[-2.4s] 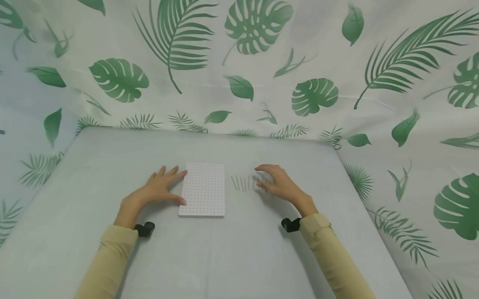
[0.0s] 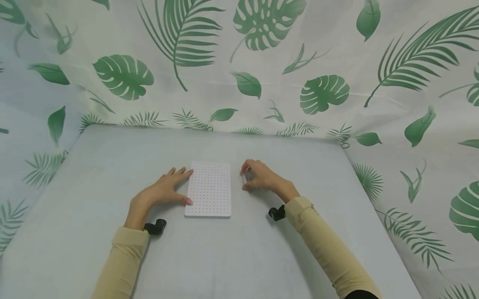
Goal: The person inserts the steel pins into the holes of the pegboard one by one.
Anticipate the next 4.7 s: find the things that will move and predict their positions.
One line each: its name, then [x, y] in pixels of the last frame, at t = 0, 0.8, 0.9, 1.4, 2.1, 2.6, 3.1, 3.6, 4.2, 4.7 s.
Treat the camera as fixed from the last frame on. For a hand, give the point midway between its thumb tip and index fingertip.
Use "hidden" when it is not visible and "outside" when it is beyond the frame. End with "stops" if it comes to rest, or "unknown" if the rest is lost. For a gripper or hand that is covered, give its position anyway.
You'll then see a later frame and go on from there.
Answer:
thin steel pin: [242, 179] [240, 174] [240, 175] [239, 175] [234, 173] [228, 171] [219, 170] stops
right hand: [250, 179] [249, 174] [249, 174] [250, 172] [244, 168] [238, 164] [231, 164] [227, 165] stops

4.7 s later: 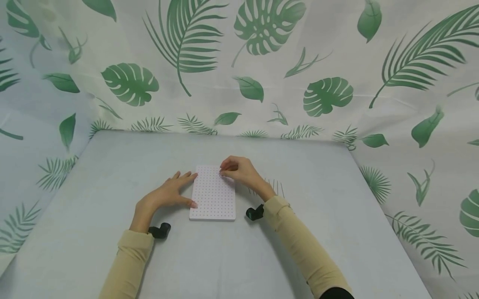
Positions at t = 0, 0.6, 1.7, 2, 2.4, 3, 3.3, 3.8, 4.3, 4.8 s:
thin steel pin: hidden hidden [248, 182] [248, 183] [249, 183] [247, 180] [246, 180] [244, 179] [239, 178] [234, 177]
right hand: [230, 171] [240, 171] [256, 183] [256, 185] [256, 183] [256, 178] [256, 178] [253, 176] [248, 174] [244, 171]

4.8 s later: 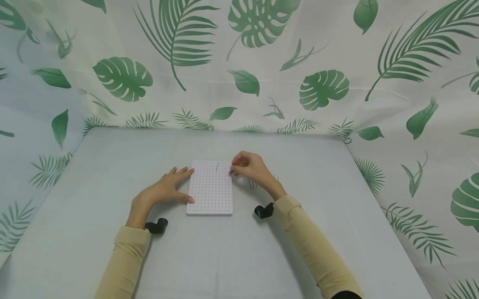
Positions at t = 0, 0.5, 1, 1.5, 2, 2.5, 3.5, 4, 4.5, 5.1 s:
thin steel pin: [231, 172] [222, 171] [218, 170] stops
right hand: [240, 166] [233, 165] [230, 166] [229, 166] [226, 167] [224, 168] [229, 169] [243, 172] [256, 179] [257, 181]

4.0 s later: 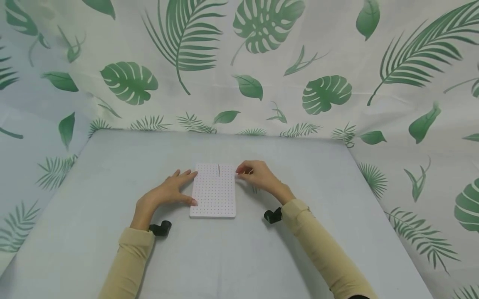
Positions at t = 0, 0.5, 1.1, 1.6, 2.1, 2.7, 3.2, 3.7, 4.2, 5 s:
thin steel pin: hidden [251, 182] [250, 183] [251, 183] [251, 181] [251, 180] [249, 179] [246, 178] [240, 177] [225, 177]
right hand: [246, 175] [259, 182] [260, 184] [259, 185] [260, 181] [261, 178] [259, 177] [255, 176] [249, 173] [235, 171]

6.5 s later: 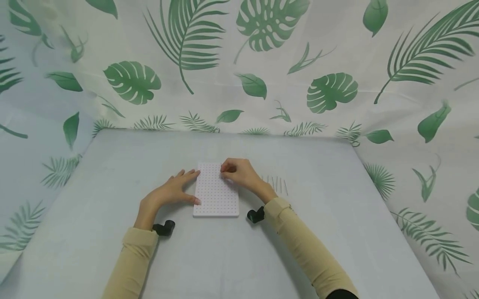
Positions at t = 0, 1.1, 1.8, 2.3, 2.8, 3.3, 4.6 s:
thin steel pin: hidden hidden [258, 182] [259, 182] [258, 181] [257, 180] [242, 178]
right hand: [230, 174] [251, 176] [266, 180] [267, 184] [267, 183] [266, 179] [251, 174]

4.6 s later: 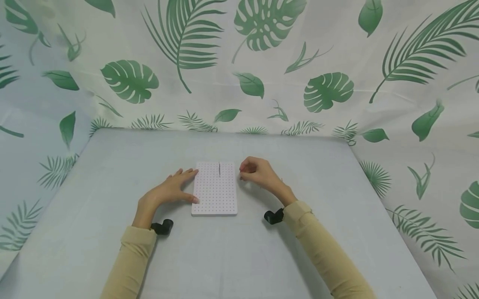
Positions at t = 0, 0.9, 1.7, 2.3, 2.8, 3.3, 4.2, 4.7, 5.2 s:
thin steel pin: [240, 177] [227, 177] [220, 176] stops
right hand: [249, 173] [236, 172] [229, 174] [228, 175] [229, 175] [233, 175] [255, 176] [266, 179] [268, 180]

